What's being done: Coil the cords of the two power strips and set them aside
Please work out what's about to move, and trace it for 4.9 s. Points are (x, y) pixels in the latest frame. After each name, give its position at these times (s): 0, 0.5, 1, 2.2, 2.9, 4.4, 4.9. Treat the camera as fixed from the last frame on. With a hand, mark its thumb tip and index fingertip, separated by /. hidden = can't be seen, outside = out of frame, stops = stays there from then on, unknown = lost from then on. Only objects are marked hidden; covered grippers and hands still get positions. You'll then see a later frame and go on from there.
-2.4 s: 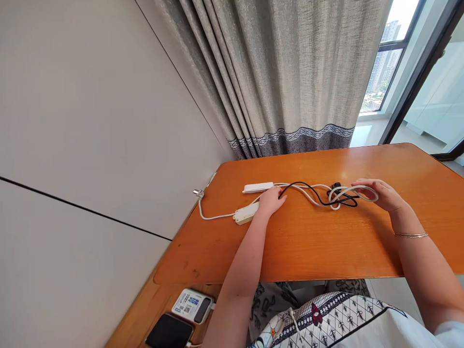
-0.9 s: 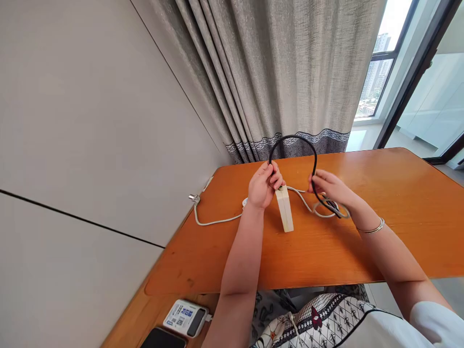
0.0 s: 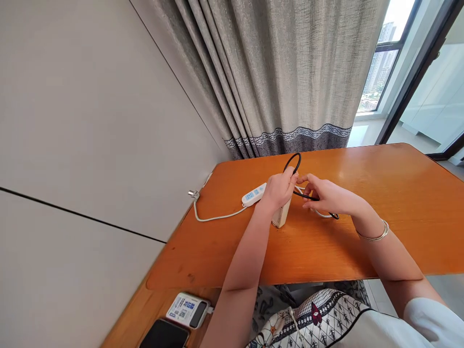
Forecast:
cream power strip with black cord: (281, 213) (271, 201) (300, 223) (293, 208) (276, 211) (290, 207) (288, 202)
left hand: (296, 174)/(296, 180) (258, 153)/(260, 163) (290, 164)/(293, 187) (283, 168)/(294, 166) (290, 168)/(286, 175) (241, 150)/(255, 173) (287, 174)/(294, 178)
right hand: (303, 205)/(298, 189) (325, 172)/(320, 162) (329, 153)/(321, 152) (300, 198)/(297, 194) (317, 185)/(318, 182) (296, 200)/(291, 192) (302, 197)/(292, 184)

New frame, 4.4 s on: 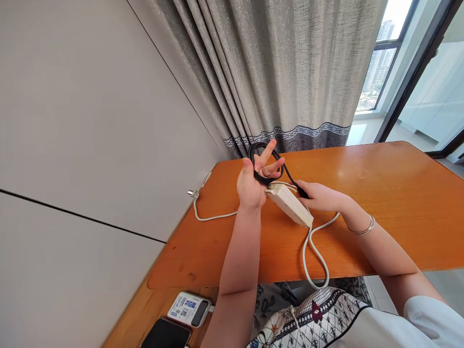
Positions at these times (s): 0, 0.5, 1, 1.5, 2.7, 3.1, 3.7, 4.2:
cream power strip with black cord: (291, 205) (289, 200) (290, 208) (304, 245) (293, 218) (310, 167) (316, 161) (312, 164)
left hand: (242, 148)/(256, 172) (289, 172)/(295, 176) (290, 173)/(299, 175) (283, 164)/(290, 177) (257, 157)/(262, 166) (290, 162)/(298, 167) (290, 170)/(296, 166) (299, 169)/(297, 167)
right hand: (297, 198)/(292, 191) (303, 195)/(293, 182) (298, 215)/(292, 183) (315, 155)/(306, 164) (290, 202)/(279, 202) (303, 173)/(297, 167) (311, 156)/(311, 163) (309, 163)/(308, 166)

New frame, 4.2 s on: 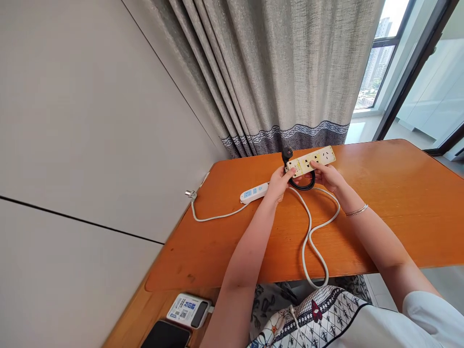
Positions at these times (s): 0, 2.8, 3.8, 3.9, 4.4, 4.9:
cream power strip with black cord: (310, 162) hidden (382, 157) stops
white power strip with blue sockets and white cord: (255, 193) (255, 193) (265, 191) (267, 200) (281, 188) (285, 188)
left hand: (298, 167)/(295, 165) (285, 173)/(285, 172) (257, 161)/(263, 165) (263, 163)/(264, 172) (248, 154)/(252, 150) (279, 159)/(283, 157)

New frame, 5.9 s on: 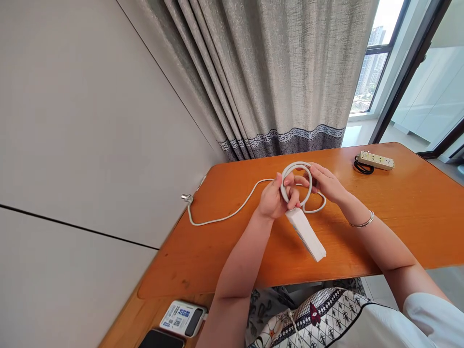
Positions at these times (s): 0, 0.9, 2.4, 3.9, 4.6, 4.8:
white power strip with blue sockets and white cord: (306, 233) (272, 195) (303, 232) (275, 190) (284, 229) (289, 241)
left hand: (283, 166)/(283, 187) (218, 156)/(241, 156) (293, 172)/(295, 190) (245, 164)/(260, 150) (306, 189)/(312, 201) (306, 199)/(308, 216)
right hand: (309, 166)/(300, 174) (304, 191)/(292, 188) (303, 171)/(309, 186) (296, 193)/(286, 184) (306, 200)/(302, 185) (314, 205)/(306, 192)

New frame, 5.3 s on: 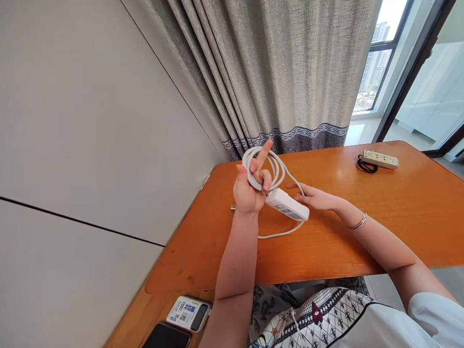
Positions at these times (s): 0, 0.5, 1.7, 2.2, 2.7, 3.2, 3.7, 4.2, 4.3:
white power strip with blue sockets and white cord: (287, 205) (269, 190) (293, 234) (284, 201) (290, 176) (298, 221) (307, 231) (308, 216) (310, 213)
left hand: (230, 153)/(250, 174) (236, 156)/(251, 150) (301, 199)/(299, 211) (220, 153)/(241, 173) (304, 178)/(299, 159) (296, 189)/(317, 193) (283, 172)/(285, 183) (278, 159)/(289, 173) (281, 161)/(294, 175)
right hand: (292, 197)/(286, 189) (300, 188)/(292, 185) (320, 202)/(313, 187) (301, 194)/(294, 178) (308, 207)/(302, 206) (306, 201)/(304, 195) (306, 184)/(298, 166) (314, 166)/(304, 175) (326, 161)/(314, 181)

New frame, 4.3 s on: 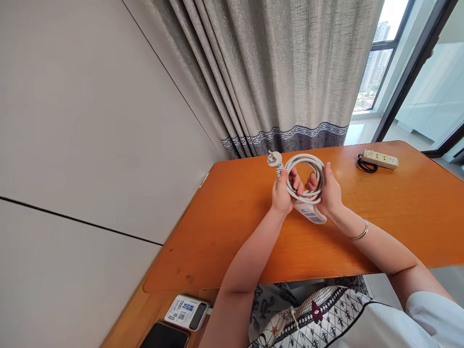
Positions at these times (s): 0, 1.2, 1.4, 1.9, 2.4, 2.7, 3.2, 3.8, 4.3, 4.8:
white power strip with blue sockets and white cord: (310, 212) (310, 214) (294, 193) (296, 185) (305, 171) (312, 160) (306, 162) (309, 169) (400, 185) (405, 192)
left hand: (282, 160)/(294, 174) (286, 159)/(290, 172) (254, 154)/(263, 167) (279, 164)/(283, 174) (292, 168)/(302, 171) (285, 163)/(299, 164) (280, 166)/(286, 173) (281, 170)/(291, 172) (290, 174)/(292, 173) (289, 177)/(291, 176)
right hand: (327, 159)/(315, 180) (324, 162)/(307, 153) (297, 199)/(290, 179) (303, 192)/(299, 174) (313, 165)/(306, 172) (316, 155)/(312, 158) (312, 160)/(307, 162) (315, 169)/(308, 171) (401, 188)/(403, 189) (406, 193)/(418, 194)

